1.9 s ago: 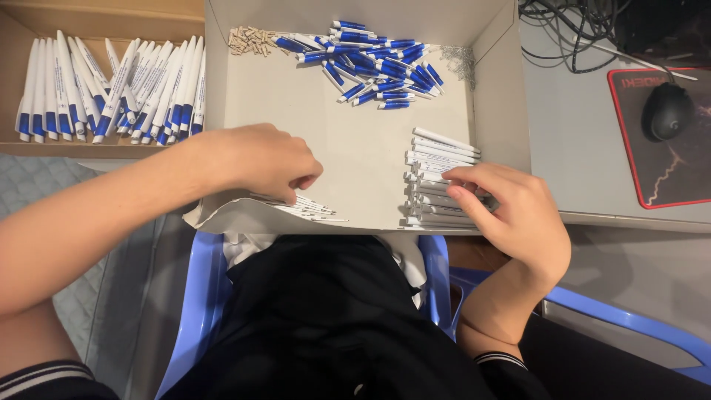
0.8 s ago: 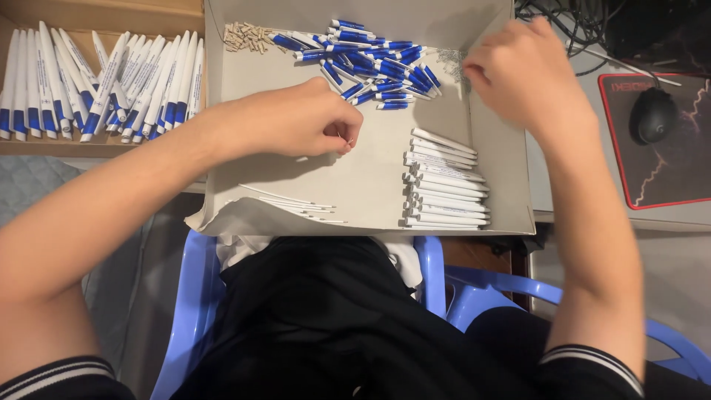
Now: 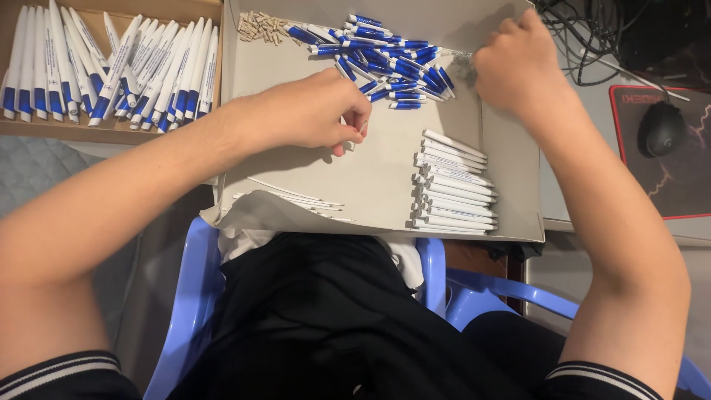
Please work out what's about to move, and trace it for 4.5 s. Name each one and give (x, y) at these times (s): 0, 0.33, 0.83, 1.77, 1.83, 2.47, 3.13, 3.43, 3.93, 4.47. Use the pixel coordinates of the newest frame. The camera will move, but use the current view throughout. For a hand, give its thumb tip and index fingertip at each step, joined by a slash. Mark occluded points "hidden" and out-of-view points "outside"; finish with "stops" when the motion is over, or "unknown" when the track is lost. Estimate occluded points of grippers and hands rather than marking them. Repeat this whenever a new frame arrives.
thin white ink refill: (353, 141) (369, 136) (367, 134) (366, 139) (367, 138) (366, 141) (358, 145) (356, 145) (369, 104) (371, 101)
small metal spring: hidden (421, 90) (377, 124) hidden hidden hidden hidden hidden hidden hidden
white printed pen barrel: (454, 144) (454, 144) hidden hidden hidden hidden hidden hidden (411, 108) (393, 109)
left hand: (354, 132)/(349, 146) (356, 132)/(352, 151) (346, 132)/(353, 151) (371, 110)/(373, 103) (378, 119)/(375, 115) (370, 124)/(370, 131) (360, 124)/(359, 126) (362, 123)/(364, 122) (365, 105)/(365, 104) (363, 106)/(378, 100)
right hand: (491, 68)/(499, 74) (422, 87)/(424, 93) (382, 118)/(384, 119) (375, 131)/(381, 130) (374, 132)/(379, 128) (373, 134)/(380, 138) (437, 127)/(445, 130) (429, 118)/(433, 112) (416, 118)/(407, 107) (398, 118)/(402, 112)

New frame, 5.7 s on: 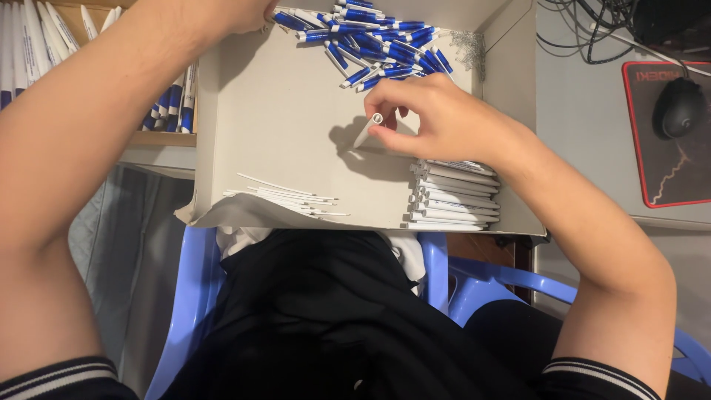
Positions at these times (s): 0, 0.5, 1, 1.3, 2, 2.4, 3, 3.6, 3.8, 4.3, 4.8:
white printed pen barrel: (367, 131) (364, 131) (363, 131) (362, 134) (359, 138) (363, 135) (359, 129) (358, 141) (360, 143) (356, 143) (354, 142)
small beige plastic pen insert: hidden hidden (339, 35) (376, 115) hidden hidden (363, 126) (362, 139) (364, 140) (363, 137) (363, 134)
blue and white pen cap with clip: hidden hidden hidden hidden hidden hidden (400, 106) (406, 106) (410, 111) (403, 87) (387, 122)
right hand: (375, 132)/(377, 122) (369, 134)/(360, 129) (365, 137)/(358, 138) (366, 141)/(361, 142) (367, 142)/(368, 142) (384, 131)/(375, 110) (405, 112)/(398, 100) (418, 105)/(408, 105) (428, 105)/(414, 109) (407, 79)/(416, 69) (394, 120)/(397, 108)

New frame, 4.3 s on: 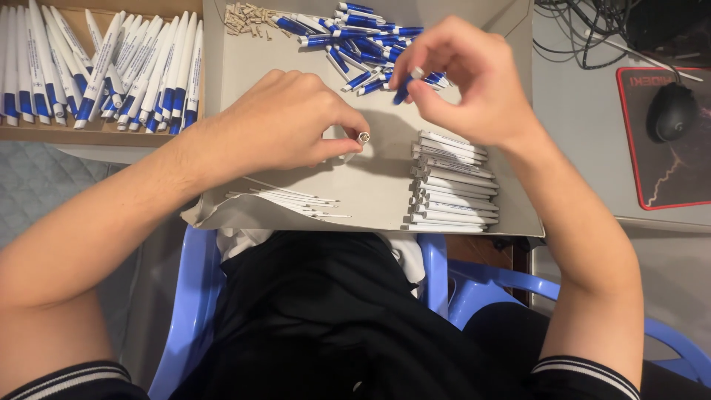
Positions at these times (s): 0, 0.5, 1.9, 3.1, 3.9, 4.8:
blue and white pen cap with clip: (405, 88) (390, 121) (376, 126) (438, 131) (410, 156) (402, 157)
left hand: (357, 147)/(361, 141) (355, 145)/(355, 143) (354, 147)/(350, 150) (356, 147)/(354, 139) (358, 166)/(353, 154) (365, 163)/(349, 165)
right hand: (408, 80)/(417, 70) (397, 120)/(399, 108) (380, 128)/(380, 117) (450, 142)/(469, 135) (422, 162)/(419, 157) (424, 157)/(416, 154)

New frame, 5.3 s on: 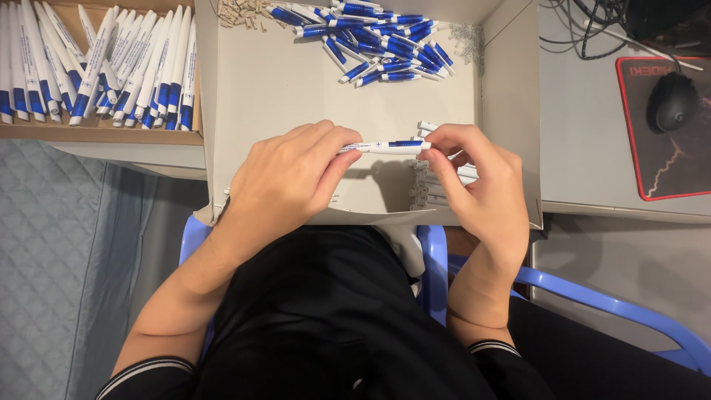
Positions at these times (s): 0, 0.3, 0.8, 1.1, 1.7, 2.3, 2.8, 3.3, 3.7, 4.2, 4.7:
right hand: (431, 150)/(429, 146) (431, 150)/(426, 150) (433, 147)/(425, 160) (432, 148)/(424, 161) (427, 152)/(425, 149) (433, 148)/(422, 166) (425, 157)/(426, 152) (426, 155)/(425, 157) (428, 152)/(423, 165) (423, 159)/(423, 152) (426, 156)/(422, 160)

